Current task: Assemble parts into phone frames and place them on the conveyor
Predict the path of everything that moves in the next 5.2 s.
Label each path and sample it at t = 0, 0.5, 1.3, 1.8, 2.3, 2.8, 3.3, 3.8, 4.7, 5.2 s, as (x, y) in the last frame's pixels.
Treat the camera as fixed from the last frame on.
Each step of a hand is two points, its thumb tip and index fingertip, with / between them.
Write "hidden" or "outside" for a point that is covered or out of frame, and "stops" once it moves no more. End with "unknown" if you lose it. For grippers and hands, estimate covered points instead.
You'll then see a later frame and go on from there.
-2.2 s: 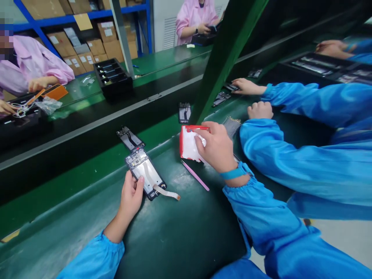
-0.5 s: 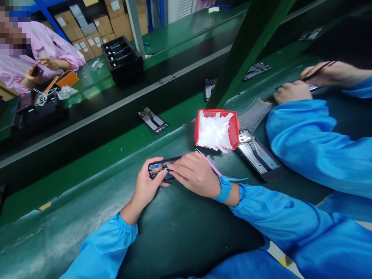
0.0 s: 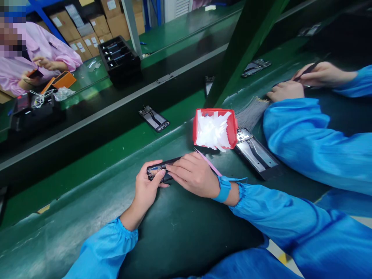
black phone frame with flex cable: (163, 170) (163, 171) (169, 158) (178, 166) (170, 165) (164, 172) (159, 186) (161, 188) (150, 176) (125, 148)
left hand: (165, 170)/(160, 161) (159, 166)/(155, 160) (149, 161)/(145, 154) (163, 173)/(157, 164) (156, 167)/(150, 160) (157, 164)/(152, 158) (167, 171)/(162, 162) (167, 173)/(162, 163) (149, 164)/(145, 154) (125, 148)/(124, 142)
right hand: (171, 171)/(167, 168) (170, 172)/(164, 169) (178, 156)/(173, 145) (165, 166)/(175, 145) (172, 158)/(169, 148) (170, 163)/(165, 158) (166, 173)/(166, 160) (169, 173)/(161, 158) (164, 182)/(158, 166) (165, 176)/(160, 160)

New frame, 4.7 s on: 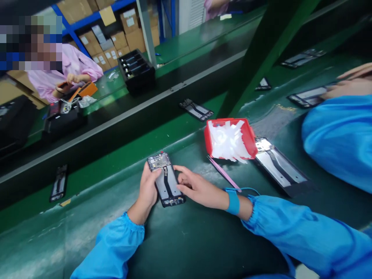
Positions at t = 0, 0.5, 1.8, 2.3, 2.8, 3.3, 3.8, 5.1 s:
black phone frame with flex cable: (166, 179) (142, 151) (124, 145) stops
black phone frame with flex cable: (59, 183) (59, 183) (59, 183) (70, 177) (117, 176) (173, 170) (165, 164) (159, 178)
left hand: (161, 168)/(158, 158) (139, 152)/(137, 145) (127, 153)/(129, 151) (84, 174)/(68, 174) (153, 159)/(145, 154) (171, 178)/(170, 175) (167, 168)/(164, 161) (160, 164)/(156, 163)
right hand: (175, 186)/(170, 170) (176, 181)/(172, 165) (184, 178)/(183, 178) (180, 196)/(177, 196) (178, 187)/(173, 180) (183, 175)/(186, 179) (179, 179)/(175, 176) (183, 178)/(177, 174)

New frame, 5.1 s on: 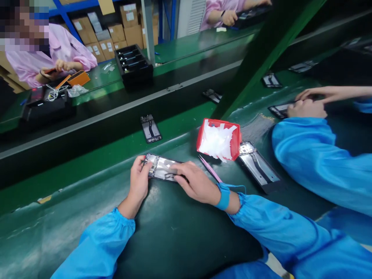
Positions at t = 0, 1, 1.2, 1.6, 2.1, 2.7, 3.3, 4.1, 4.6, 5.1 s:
black phone frame with flex cable: (163, 168) (171, 171) (171, 171) (172, 171) (171, 171) (169, 160) (175, 163) (175, 166) (170, 164) (174, 185)
left hand: (154, 161)/(150, 160) (172, 173)/(167, 163) (172, 173)/(166, 164) (172, 173)/(167, 164) (170, 171)/(166, 163) (153, 160)/(150, 154) (161, 171)/(156, 161) (164, 171)/(157, 163) (146, 156)/(145, 149) (174, 176)/(168, 171)
right hand: (176, 176)/(170, 172) (175, 174)/(169, 170) (175, 175)/(170, 170) (175, 173)/(173, 173) (175, 173)/(171, 170) (183, 161)/(179, 148) (177, 162)/(183, 149) (174, 167)/(180, 152) (179, 162)/(175, 155) (173, 173)/(173, 165)

